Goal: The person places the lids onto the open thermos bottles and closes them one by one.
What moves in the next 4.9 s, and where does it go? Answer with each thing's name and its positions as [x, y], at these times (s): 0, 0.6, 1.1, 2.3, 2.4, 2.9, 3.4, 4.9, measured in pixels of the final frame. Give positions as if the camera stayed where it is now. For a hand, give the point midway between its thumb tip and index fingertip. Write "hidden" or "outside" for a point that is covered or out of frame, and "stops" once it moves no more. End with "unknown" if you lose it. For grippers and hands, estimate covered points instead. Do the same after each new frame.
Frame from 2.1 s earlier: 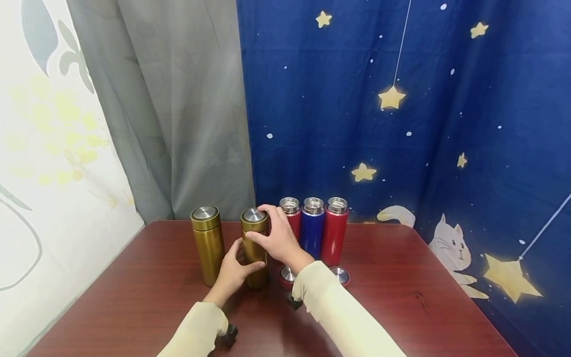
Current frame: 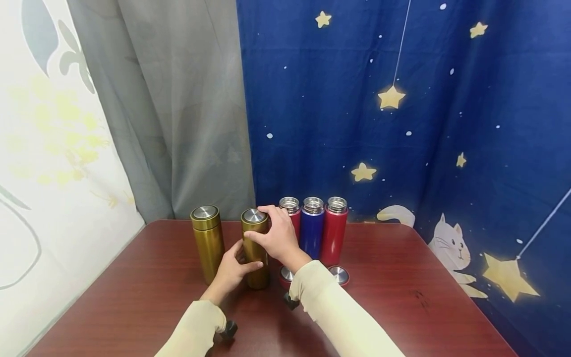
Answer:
gold thermos bottle: [256, 254] [256, 253] [256, 253] [255, 253] [254, 252] [254, 251] [254, 249] [250, 241]
left hand: [252, 250] [251, 250] [251, 250] [251, 248] [250, 248] [249, 246] [248, 245] [244, 237]
right hand: [247, 221] [246, 220] [246, 220] [244, 219] [243, 219] [251, 222] [259, 234] [275, 263]

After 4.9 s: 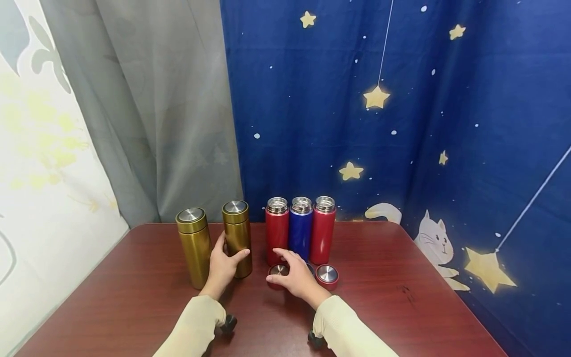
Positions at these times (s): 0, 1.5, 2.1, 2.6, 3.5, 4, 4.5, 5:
red thermos lid: [278, 275] [278, 276] [279, 276] [281, 274] [291, 269] [294, 263] [297, 261] [299, 260]
left hand: [233, 239] [226, 234] [224, 243] [225, 247] [240, 248] [251, 242] [261, 240] [264, 238]
right hand: [265, 264] [269, 275] [270, 275] [272, 272] [282, 264] [286, 259] [290, 256] [291, 258]

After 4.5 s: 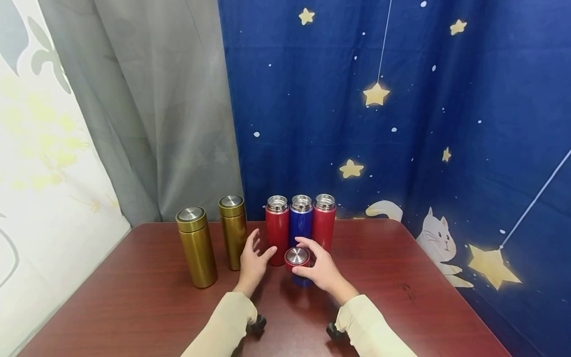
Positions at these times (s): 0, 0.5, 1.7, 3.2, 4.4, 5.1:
red thermos bottle: [277, 232] [277, 231] [277, 233] [274, 244] [273, 248] [274, 249]
red thermos lid: [297, 259] [298, 258] [300, 253] [296, 240] [283, 216] [275, 211]
left hand: [261, 238] [264, 236] [268, 238] [267, 248] [268, 253] [268, 253]
right hand: [290, 254] [291, 257] [292, 252] [289, 238] [276, 213] [267, 208]

